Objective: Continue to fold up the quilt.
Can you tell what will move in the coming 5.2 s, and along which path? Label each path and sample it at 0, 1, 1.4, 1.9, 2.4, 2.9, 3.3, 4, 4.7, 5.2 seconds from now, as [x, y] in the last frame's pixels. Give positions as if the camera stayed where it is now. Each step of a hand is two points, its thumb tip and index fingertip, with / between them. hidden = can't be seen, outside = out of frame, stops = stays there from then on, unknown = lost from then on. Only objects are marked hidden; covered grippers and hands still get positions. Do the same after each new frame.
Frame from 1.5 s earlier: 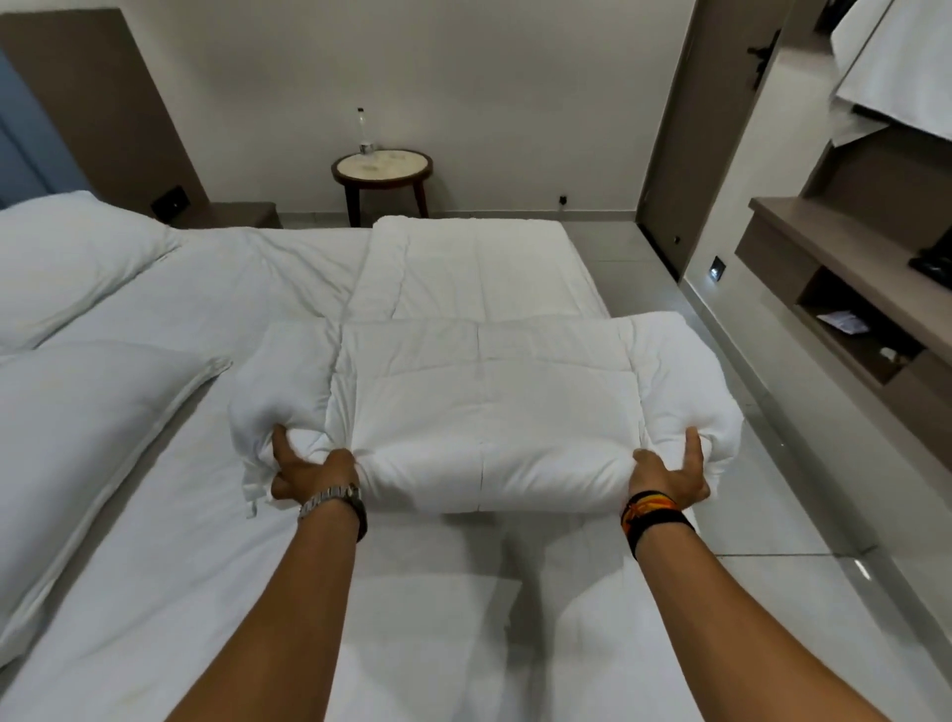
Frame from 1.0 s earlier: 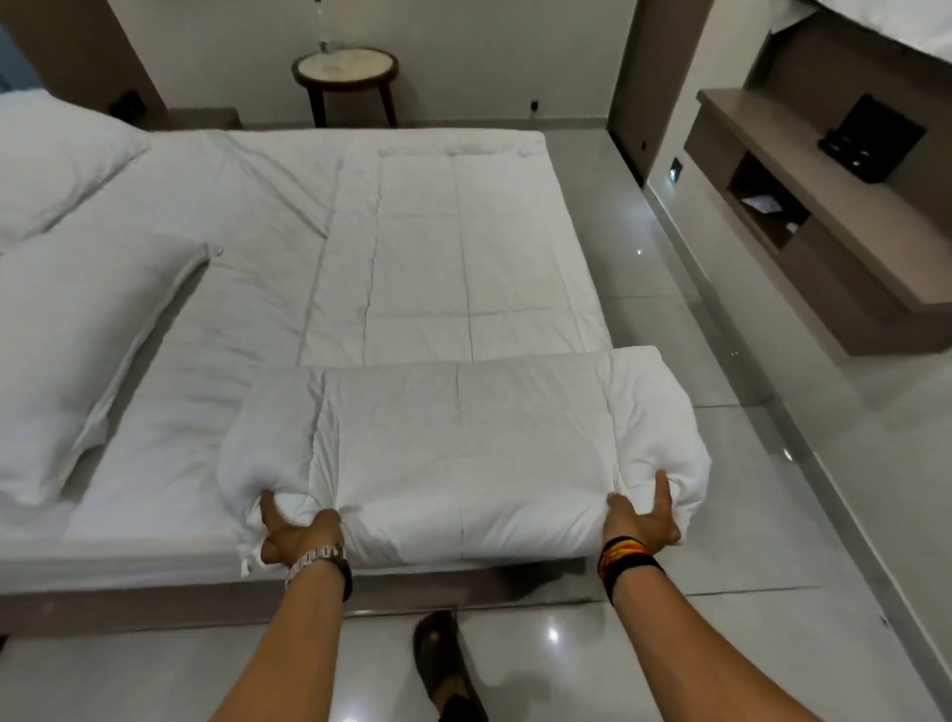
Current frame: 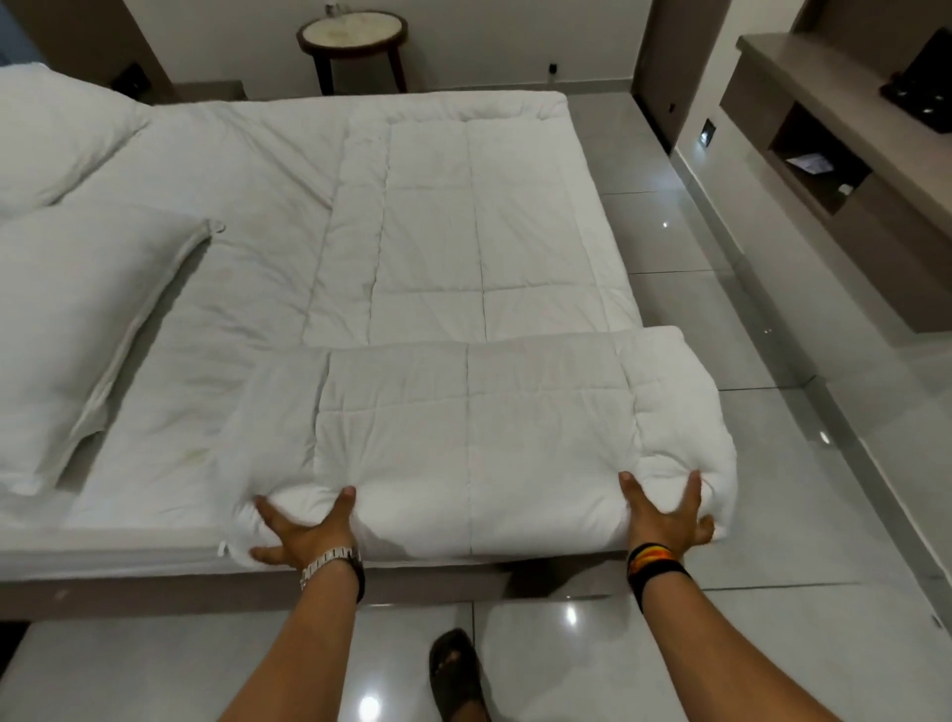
white quilt: [473, 399] [459, 241] [462, 249] [461, 229] [461, 239] [462, 223] [491, 371] [483, 290] [482, 293] [480, 258]
left hand: [356, 488]/[264, 497] [405, 221]/[384, 205] [411, 225]/[390, 211] [380, 249]/[344, 242] [396, 275]/[323, 288] [377, 274]/[311, 276] [375, 448]/[286, 439] [351, 257]/[291, 235] [418, 248]/[396, 239] [369, 281]/[305, 274]
right hand: [621, 474]/[690, 472] [541, 216]/[570, 200] [539, 223]/[562, 208] [591, 248]/[640, 247] [567, 273]/[634, 284] [578, 263]/[639, 251] [638, 433]/[717, 423] [651, 244]/[707, 235] [552, 244]/[579, 240] [626, 299]/[700, 301]

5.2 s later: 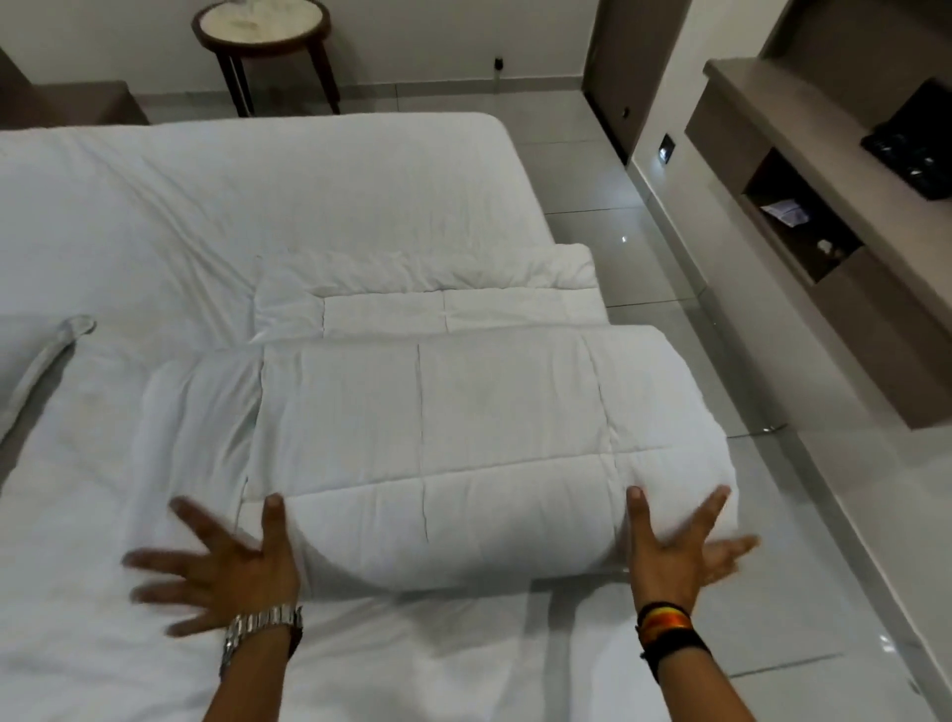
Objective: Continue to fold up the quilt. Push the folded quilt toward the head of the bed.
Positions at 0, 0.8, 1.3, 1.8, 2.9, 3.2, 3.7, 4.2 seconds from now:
white quilt: [434, 447] [427, 438] [429, 578] [454, 716] [428, 466] [438, 471] [448, 490] [385, 490]
left hand: [278, 493]/[179, 499] [334, 483]/[219, 547] [269, 630]/[129, 705] [265, 701]/outside [323, 436]/[279, 390] [341, 439]/[301, 402] [394, 482]/[327, 474] [373, 508]/[283, 631]
right hand: [627, 491]/[718, 490] [578, 452]/[661, 433] [656, 604]/[751, 565] [732, 657]/[839, 621] [561, 402]/[583, 366] [550, 403]/[575, 369] [416, 371]/[434, 343] [354, 369]/[397, 376]

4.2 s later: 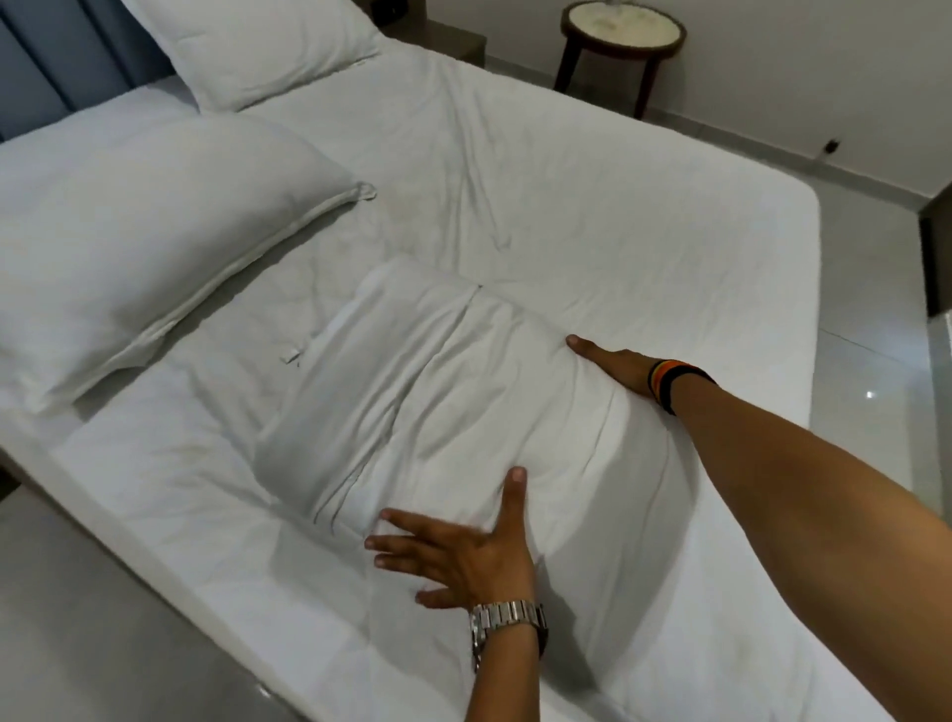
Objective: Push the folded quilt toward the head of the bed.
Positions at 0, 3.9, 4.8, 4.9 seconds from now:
white quilt: [528, 462] outside outside outside
left hand: [522, 468]/[382, 512] outside outside outside
right hand: [568, 337]/[589, 370] outside outside/[16, 35] outside

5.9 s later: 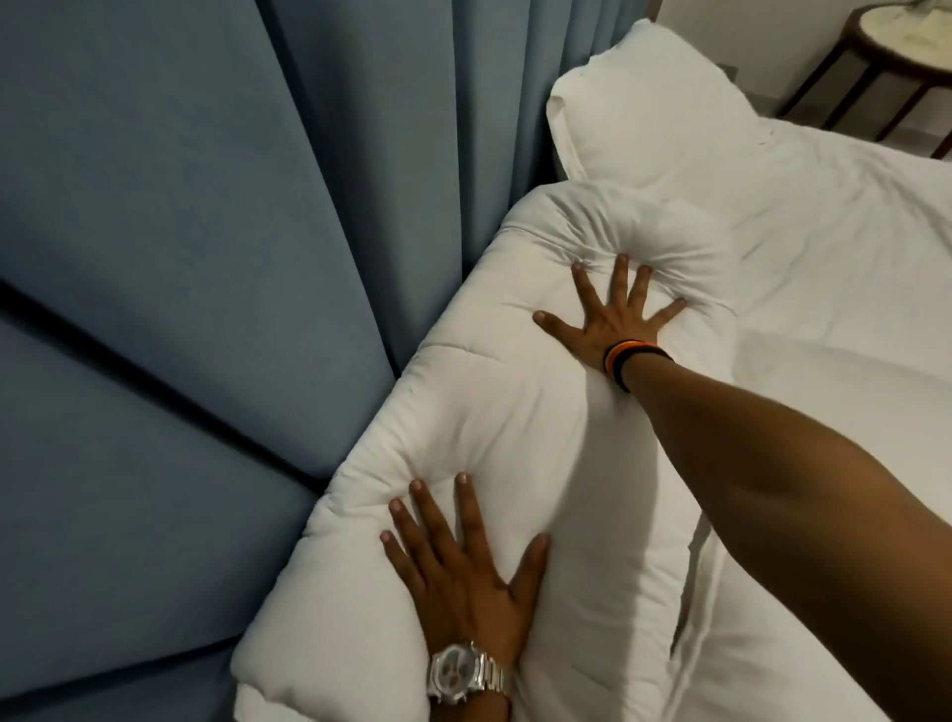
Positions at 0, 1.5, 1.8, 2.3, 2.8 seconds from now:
white quilt: [506, 447] [554, 496] stops
white striped pillow: [818, 551] [735, 592] [791, 599] [572, 400] [520, 411]
left hand: [541, 544]/[462, 484] outside/[817, 562] outside [813, 196]/[559, 137] [497, 414]/[431, 343]
right hand: [538, 313]/[582, 265] outside outside outside [626, 398]/[710, 330]

